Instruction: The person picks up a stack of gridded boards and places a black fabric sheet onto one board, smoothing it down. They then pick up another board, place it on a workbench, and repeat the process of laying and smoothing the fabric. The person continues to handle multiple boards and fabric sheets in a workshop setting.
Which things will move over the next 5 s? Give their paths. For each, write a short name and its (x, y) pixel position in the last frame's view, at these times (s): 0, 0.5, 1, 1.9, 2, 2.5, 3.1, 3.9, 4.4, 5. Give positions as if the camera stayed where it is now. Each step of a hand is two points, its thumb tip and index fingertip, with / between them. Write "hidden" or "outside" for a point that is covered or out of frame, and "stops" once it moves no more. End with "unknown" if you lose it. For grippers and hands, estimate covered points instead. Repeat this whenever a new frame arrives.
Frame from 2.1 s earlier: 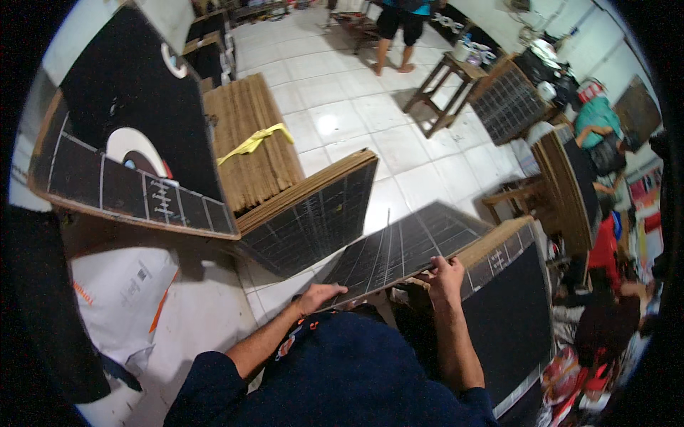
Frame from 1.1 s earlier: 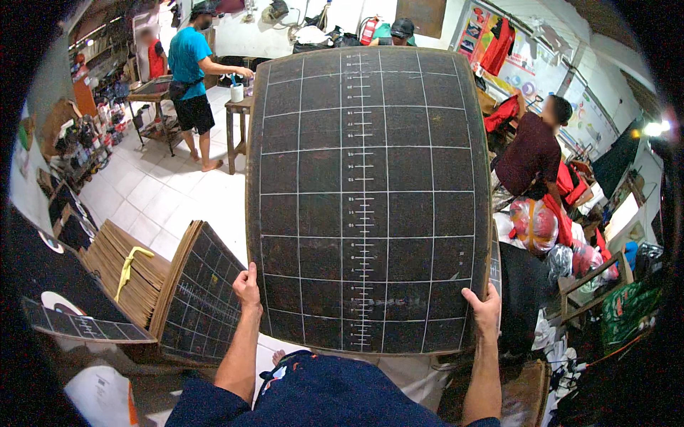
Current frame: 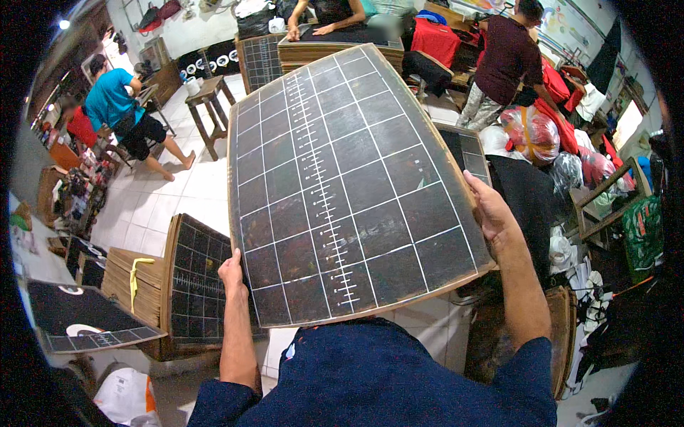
black gridded board with brown back: (337, 181) (327, 183) (328, 182) (322, 174) (319, 163) (332, 165) (344, 170) (338, 166) (330, 154) (309, 198)
left hand: (236, 247)/(241, 259) (230, 246)/(230, 254) (233, 242)/(226, 247) (232, 246)/(231, 252) (226, 236)/(231, 246) (255, 212)/(245, 214) (265, 209)/(241, 207) (261, 216)/(239, 207) (258, 217)/(237, 208) (279, 257)/(268, 232)
right hand: (464, 172)/(446, 181) (463, 173)/(446, 182) (447, 215)/(453, 204) (466, 183)/(460, 192) (469, 181)/(463, 190) (476, 200)/(468, 213) (482, 209)/(469, 215) (449, 225)/(464, 221) (463, 219)/(471, 214) (373, 149)/(359, 133)

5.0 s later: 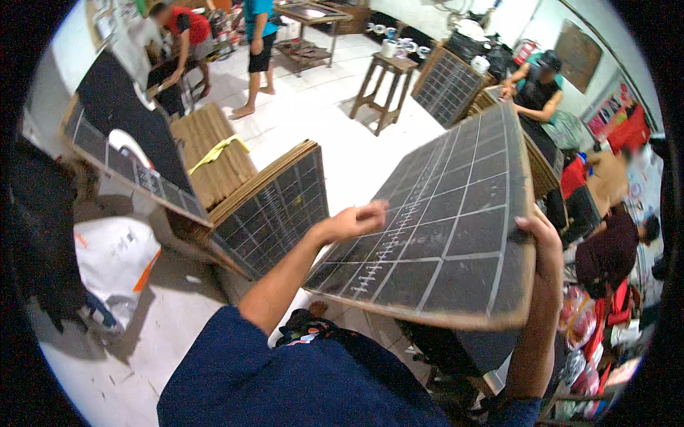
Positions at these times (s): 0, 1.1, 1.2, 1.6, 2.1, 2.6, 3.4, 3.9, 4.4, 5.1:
black gridded board with brown back: (438, 213) (241, 346) (241, 346) (217, 321) stops
black gridded board with yellow paint spot: (278, 219) (278, 219) (278, 219) (278, 219) (278, 219) (283, 216) (315, 211) (343, 44) (415, 120) (489, 110)
left hand: (380, 232)/(379, 206) (217, 356)/(210, 357) (214, 355)/(206, 356) (206, 321)/(195, 311) (260, 243)/(249, 215) (257, 237)/(245, 217) (291, 220)/(284, 220) (212, 175)/(219, 132) (291, 92)/(296, 102) (376, 115)/(396, 123)
right hand: (521, 226)/(516, 207) (444, 258)/(434, 256) (445, 257)/(434, 255) (418, 252)/(409, 253) (376, 242)/(370, 244) (385, 247)/(379, 248) (381, 259)/(372, 259) (396, 176)/(385, 180) (504, 205)/(510, 206) (574, 333)/(577, 326)

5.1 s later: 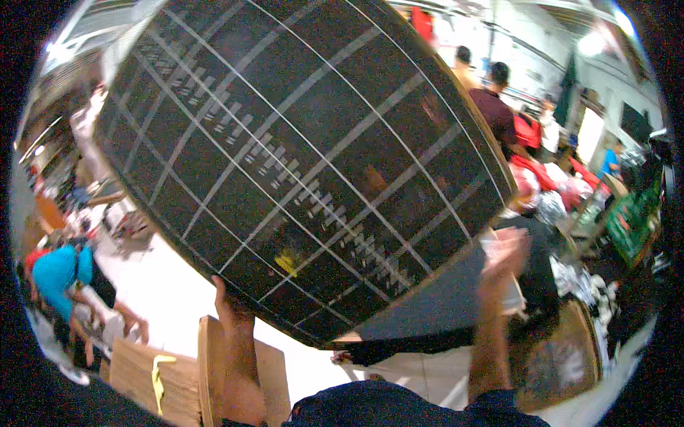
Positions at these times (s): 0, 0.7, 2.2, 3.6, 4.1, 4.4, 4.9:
black gridded board with yellow paint spot: (294, 165) (345, 268) (347, 276) (341, 276) (349, 270) stops
left hand: (218, 279)/(237, 265) (150, 316)/(168, 306) (219, 309)/(215, 301) (215, 303)/(215, 319) (210, 302)/(204, 306) (259, 394)/(259, 392) outside
right hand: (521, 244)/(518, 232) (451, 308)/(456, 306) (475, 304)/(483, 296) (423, 256)/(442, 240) (476, 306)/(489, 296) (409, 406)/(405, 404) outside

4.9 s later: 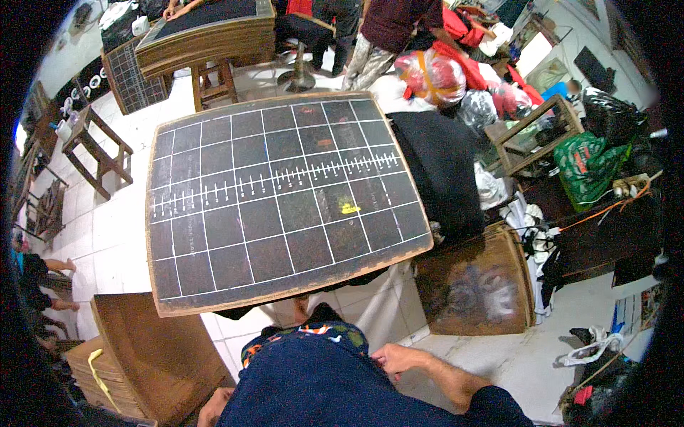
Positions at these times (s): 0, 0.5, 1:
right hand: (383, 372)/(368, 369) (365, 407)/(360, 400) (380, 416)/(377, 413)

